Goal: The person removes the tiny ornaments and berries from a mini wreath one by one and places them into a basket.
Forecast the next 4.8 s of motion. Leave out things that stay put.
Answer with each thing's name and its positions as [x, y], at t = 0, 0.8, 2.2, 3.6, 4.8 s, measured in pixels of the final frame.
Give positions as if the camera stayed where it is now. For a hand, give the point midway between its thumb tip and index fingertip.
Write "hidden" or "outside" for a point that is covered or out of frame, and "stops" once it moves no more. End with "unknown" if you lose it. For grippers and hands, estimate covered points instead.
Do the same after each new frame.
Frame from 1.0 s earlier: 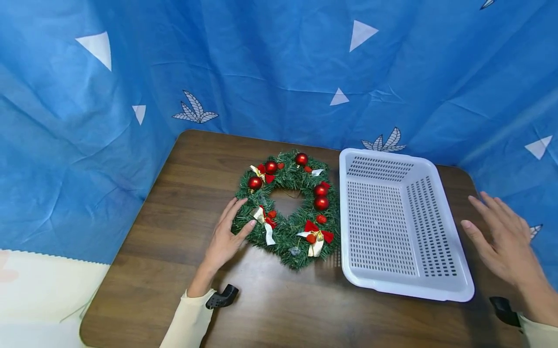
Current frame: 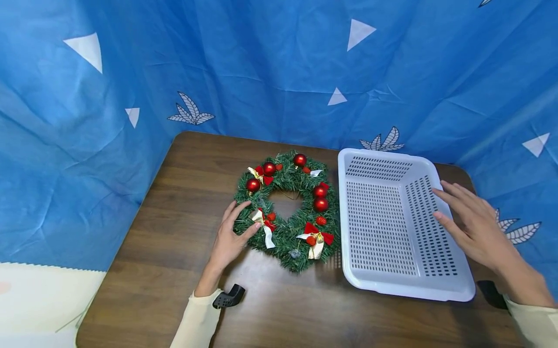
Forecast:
right hand: [437, 203] [414, 201] [353, 203] [320, 209] [318, 210]

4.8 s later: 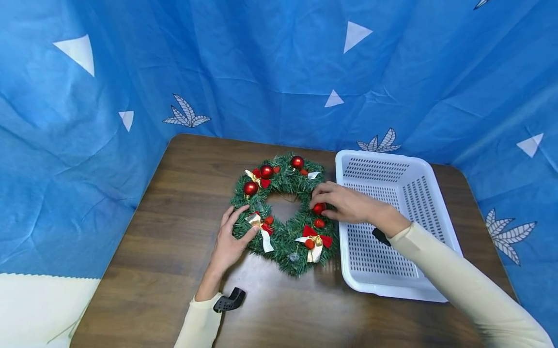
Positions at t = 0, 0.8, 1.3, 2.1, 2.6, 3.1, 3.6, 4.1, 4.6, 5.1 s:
shiny red ball ornament: [319, 208] [322, 199] [334, 192] [349, 186] [357, 181] [363, 179] [363, 181] [362, 183] [364, 201] [364, 201]
right hand: [317, 213] [319, 206] [331, 198] [345, 192] [354, 187] [360, 184] [358, 185] [356, 188] [358, 185] [364, 183]

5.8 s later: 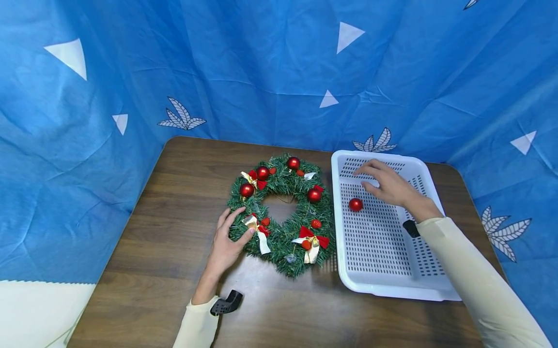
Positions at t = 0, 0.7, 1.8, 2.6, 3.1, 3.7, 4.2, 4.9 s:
right hand: [360, 181] [348, 179] [318, 194] [312, 198] [312, 199] [312, 200] [312, 199] [315, 193]

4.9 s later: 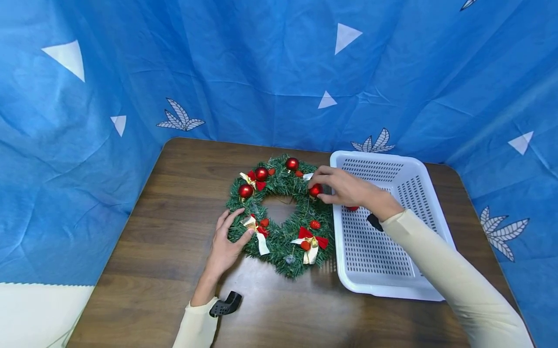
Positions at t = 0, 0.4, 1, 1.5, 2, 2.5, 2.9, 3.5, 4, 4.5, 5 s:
shiny red ball ornament: [315, 190] [318, 188] [324, 185] [330, 183] [335, 182] [340, 179] [345, 178] [352, 179] [357, 180] [362, 181] [367, 183]
right hand: [314, 194] [317, 192] [321, 190] [326, 188] [333, 185] [339, 183] [343, 182] [349, 184] [354, 185] [360, 185] [364, 187]

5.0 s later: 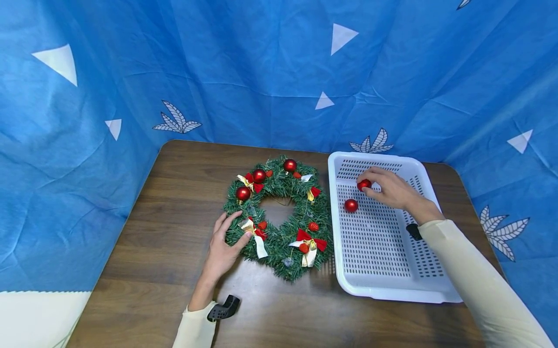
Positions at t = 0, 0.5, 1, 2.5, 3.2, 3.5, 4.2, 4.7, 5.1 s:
shiny red ball ornament: [364, 185] [365, 186] [366, 202] stops
right hand: [363, 187] [363, 187] [366, 184] [351, 176] [336, 172] [329, 168] [316, 168] [307, 168] [300, 167]

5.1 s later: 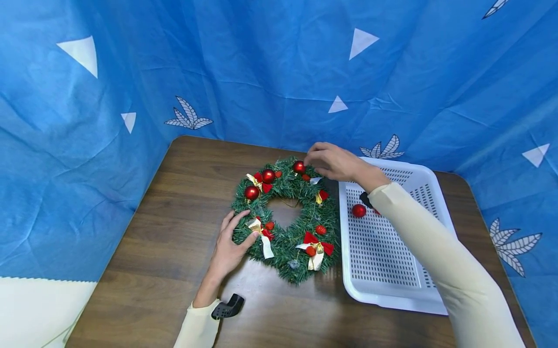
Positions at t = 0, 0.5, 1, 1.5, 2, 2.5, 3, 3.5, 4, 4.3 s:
shiny red ball ornament: [299, 167] [299, 167] [299, 167] [299, 167] [301, 166] [305, 166] [315, 162] [328, 161] [339, 161] [347, 160]
right hand: [310, 169] [300, 168] [300, 170] [300, 169] [300, 169] [303, 168] [313, 166] [327, 164] [339, 164] [347, 163]

